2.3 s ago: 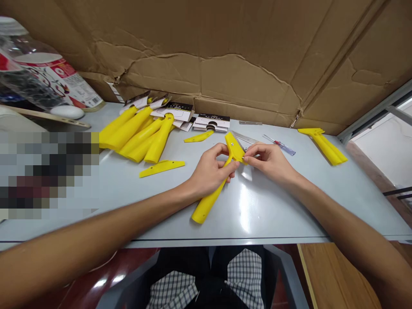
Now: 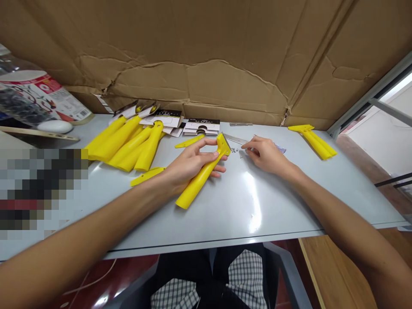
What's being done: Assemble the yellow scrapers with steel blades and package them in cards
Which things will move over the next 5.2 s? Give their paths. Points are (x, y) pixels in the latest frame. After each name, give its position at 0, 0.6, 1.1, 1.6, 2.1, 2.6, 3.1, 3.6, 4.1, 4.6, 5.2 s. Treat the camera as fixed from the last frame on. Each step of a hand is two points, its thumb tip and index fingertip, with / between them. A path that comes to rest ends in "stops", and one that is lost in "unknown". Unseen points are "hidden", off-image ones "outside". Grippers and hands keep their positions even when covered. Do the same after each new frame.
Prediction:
yellow scraper with steel blade: (207, 170) (202, 159) (207, 165) (215, 176) (220, 189) (220, 192) (220, 191) (220, 191) (220, 192) (220, 180) (220, 178)
small clear-handled screwdriver: (281, 149) (281, 149) (281, 149) (281, 149) (281, 149) (281, 149) (281, 149) (281, 149) (281, 149) (269, 140) (261, 149)
small steel screw: hidden hidden hidden hidden (234, 158) (234, 160) (234, 160) (234, 160) (234, 160) (226, 152) hidden
left hand: (222, 153)/(219, 145) (217, 141)/(210, 133) (218, 145)/(214, 135) (227, 158)/(223, 150) (234, 168)/(230, 163) (236, 168)/(232, 166) (238, 168)/(232, 166) (239, 169)/(232, 167) (239, 169)/(232, 167) (229, 163)/(225, 156) (234, 159)/(224, 154)
right hand: (249, 151)/(240, 151) (240, 149)/(238, 152) (239, 150)/(235, 150) (247, 147)/(242, 149) (236, 157)/(235, 160) (235, 160)/(235, 164) (236, 160)/(236, 163) (234, 161)/(237, 159) (230, 164)/(238, 158) (270, 144)/(265, 139) (254, 154)/(246, 152)

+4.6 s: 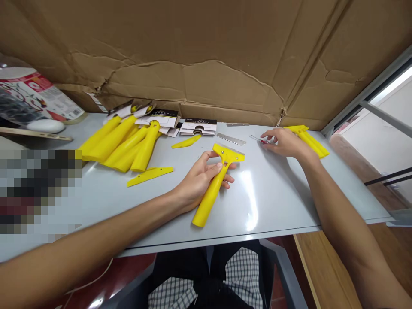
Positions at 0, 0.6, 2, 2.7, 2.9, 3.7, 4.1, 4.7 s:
small clear-handled screwdriver: (265, 141) (255, 150) (249, 148) (239, 146) (240, 147) (241, 135) (239, 135) (245, 142)
right hand: (266, 144)/(261, 139) (250, 155)/(242, 152) (251, 151)/(242, 154) (250, 149)/(247, 159) (251, 150)/(248, 158) (246, 142)/(244, 143) (245, 143)/(240, 143) (249, 148)/(249, 146)

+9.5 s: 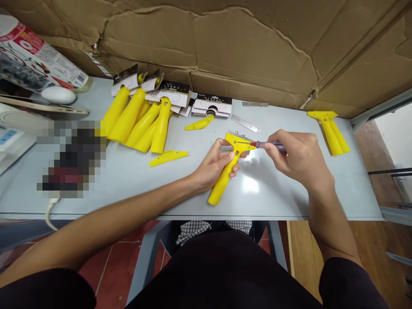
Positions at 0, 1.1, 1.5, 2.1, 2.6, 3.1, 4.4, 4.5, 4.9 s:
right hand: (262, 146)/(269, 147) (263, 147)/(267, 145) (268, 152)/(265, 144) (262, 149)/(268, 145) (260, 148)/(266, 147) (266, 150)/(266, 148) (263, 151)/(265, 146) (265, 151)/(264, 147) (267, 154)/(261, 149)

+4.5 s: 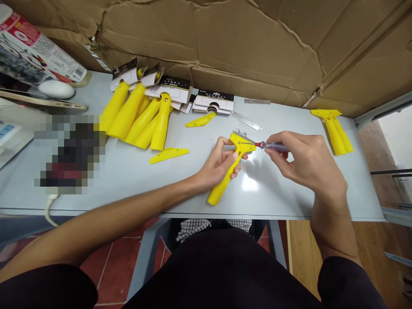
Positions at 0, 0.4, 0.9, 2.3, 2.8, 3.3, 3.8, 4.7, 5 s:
yellow scraper with steel blade: (229, 172) (230, 173) (227, 169) (233, 157) (234, 152) (237, 151) (238, 151) (261, 127) (261, 128)
small clear-handled screwdriver: (269, 146) (272, 149) (284, 135) (280, 126) (301, 126) stops
black and white packaging card: (214, 100) (214, 100) (214, 100) (214, 100) (214, 100) (218, 100) (223, 108) (233, 125) (232, 131)
left hand: (242, 153)/(232, 149) (242, 153)/(234, 148) (238, 150)/(239, 146) (233, 139)/(232, 134) (231, 129)/(224, 127) (211, 105)/(208, 94) unknown
right hand: (267, 150)/(267, 146) (270, 153)/(263, 148) (283, 138)/(271, 133) (277, 121)/(276, 127) (230, 161)/(232, 159) (235, 157)/(235, 145) (238, 155)/(235, 145) (260, 130)/(259, 119) (259, 130)/(261, 122)

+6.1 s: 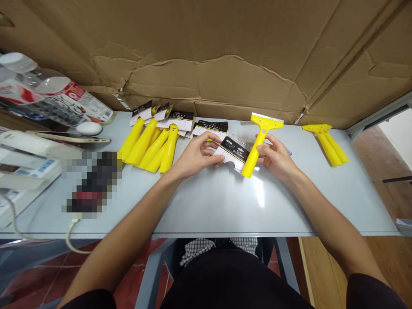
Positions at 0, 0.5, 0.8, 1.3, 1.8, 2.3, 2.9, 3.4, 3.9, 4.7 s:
yellow scraper with steel blade: (258, 145) (258, 145) (256, 146) (254, 148) (260, 145) (256, 147) (260, 144) (260, 144) (280, 130) (264, 139)
black and white packaging card: (232, 154) (232, 153) (234, 153) (230, 149) (236, 161) (237, 162) (235, 156) (235, 159) (241, 161) (237, 153)
left hand: (228, 158)/(218, 145) (229, 159)/(225, 139) (230, 166)/(234, 142) (229, 153)/(231, 146) (225, 155)/(236, 160) (226, 158)/(238, 155) (229, 157)/(225, 144) (230, 166)/(226, 153) (234, 165)/(233, 162) (240, 166)/(230, 148)
right hand: (256, 147)/(258, 140) (256, 147)/(258, 140) (254, 148)/(257, 142) (251, 151)/(255, 143) (258, 144)/(259, 139) (253, 148)/(255, 142) (259, 144)/(261, 138) (258, 145)/(261, 138) (275, 132)/(282, 127) (259, 142)/(266, 137)

